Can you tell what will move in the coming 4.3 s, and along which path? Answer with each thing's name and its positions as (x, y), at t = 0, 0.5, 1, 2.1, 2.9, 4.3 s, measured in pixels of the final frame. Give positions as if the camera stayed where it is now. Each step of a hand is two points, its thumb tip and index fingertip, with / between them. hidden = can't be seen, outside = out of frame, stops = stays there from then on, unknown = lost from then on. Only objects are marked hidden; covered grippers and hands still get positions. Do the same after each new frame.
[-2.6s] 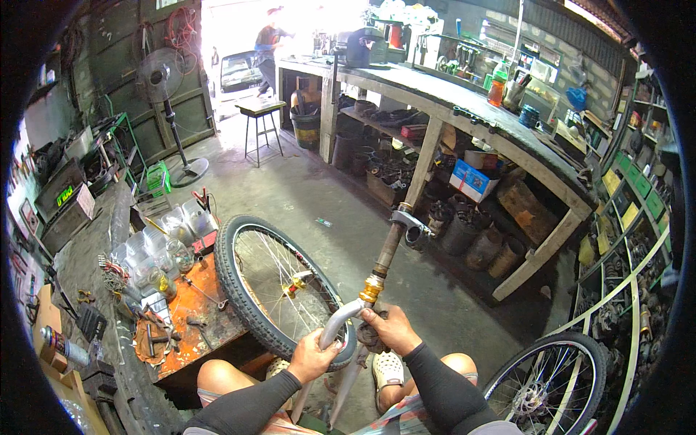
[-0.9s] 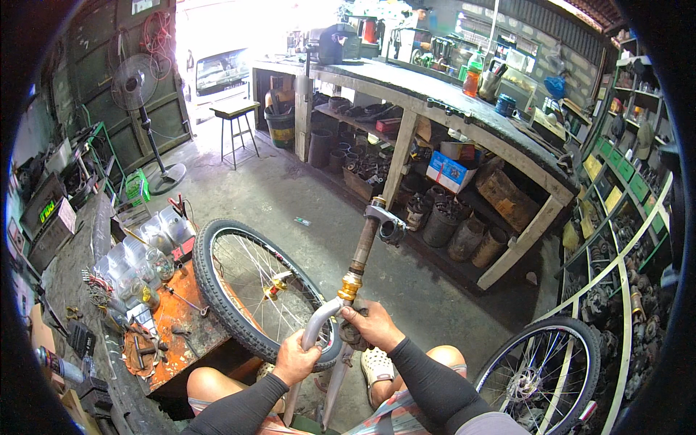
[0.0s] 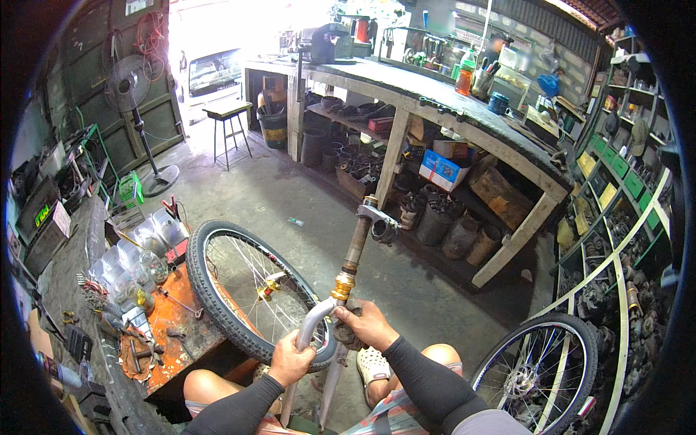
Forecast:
dirty brown rag: (347, 333) (347, 332) (346, 332) (387, 300) (400, 269) (399, 266)
left hand: (312, 348)/(309, 341) (312, 348)/(309, 342) (312, 348)/(308, 343) (320, 353)/(311, 349) (333, 354)/(320, 345) (328, 354)/(318, 344)
right hand: (335, 309)/(340, 312) (334, 309)/(341, 313) (334, 310)/(341, 313) (381, 274)/(385, 261) (404, 233)/(402, 244) (409, 236)/(409, 235)

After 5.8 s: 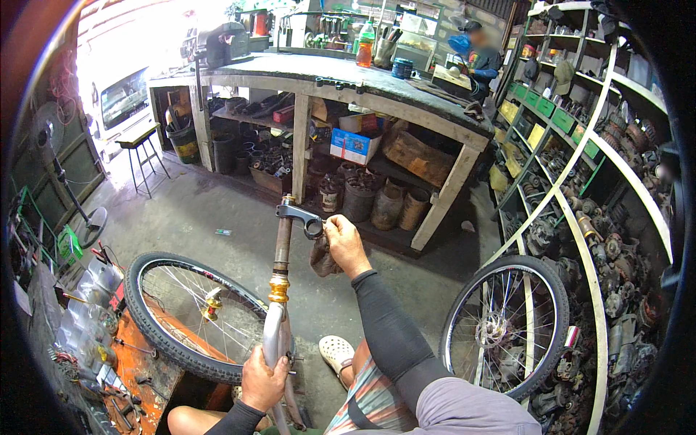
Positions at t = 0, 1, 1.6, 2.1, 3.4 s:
dirty brown rag: (323, 258) (324, 256) (326, 262) (316, 271) (311, 273)
right hand: (327, 221)/(325, 228) (329, 220)/(327, 225) (329, 223)/(327, 230) (312, 242)/(311, 244) (316, 237)/(314, 246)

